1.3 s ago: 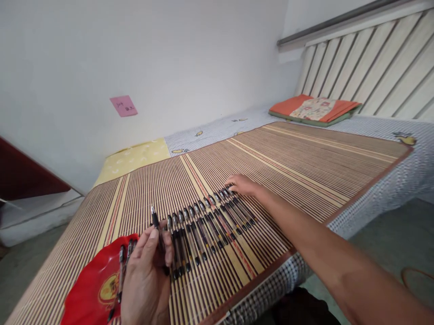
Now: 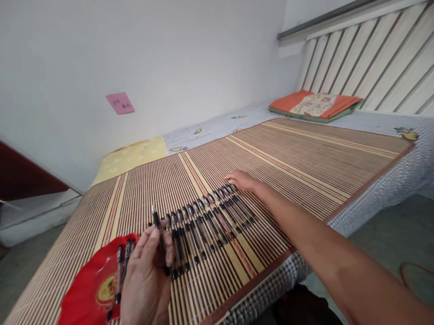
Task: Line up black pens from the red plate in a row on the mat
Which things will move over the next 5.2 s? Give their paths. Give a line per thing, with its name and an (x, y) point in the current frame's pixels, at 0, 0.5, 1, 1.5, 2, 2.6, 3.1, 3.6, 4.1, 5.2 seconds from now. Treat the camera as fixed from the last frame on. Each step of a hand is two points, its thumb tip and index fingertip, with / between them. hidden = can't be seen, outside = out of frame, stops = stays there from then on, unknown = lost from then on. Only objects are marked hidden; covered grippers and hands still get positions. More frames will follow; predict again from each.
black pen barrel: (161, 241) (164, 240) (192, 239) (201, 237) (201, 250) (205, 255) (210, 262) (195, 246) (200, 253) hidden
thin black pen refill: hidden hidden hidden hidden hidden hidden (216, 224) (218, 225) (211, 223) (256, 198)
left hand: (162, 227)/(165, 226) (167, 227)/(168, 225) (193, 227)/(185, 224) (203, 226)/(201, 229) (206, 225)/(207, 247) (211, 228)/(209, 238) (215, 232)/(221, 247) (210, 232)/(206, 231) (211, 230)/(212, 236) (179, 221)/(189, 215)
right hand: (229, 182)/(223, 181) (232, 186)/(227, 183) (186, 213)/(188, 214) (196, 207)/(198, 215) (197, 215)/(199, 221) (205, 217)/(199, 224) (219, 202)/(215, 206) (223, 195)/(218, 199) (209, 200)/(203, 205) (246, 186)/(249, 189)

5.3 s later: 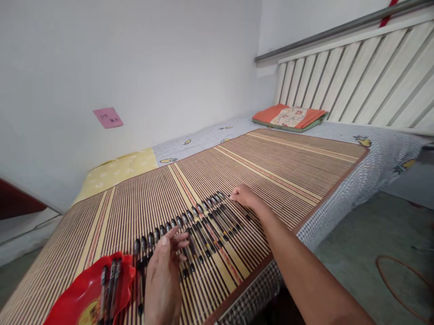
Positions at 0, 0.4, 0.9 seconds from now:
right hand: (230, 198)/(233, 201) (229, 201)/(230, 204) (238, 203)/(237, 205)

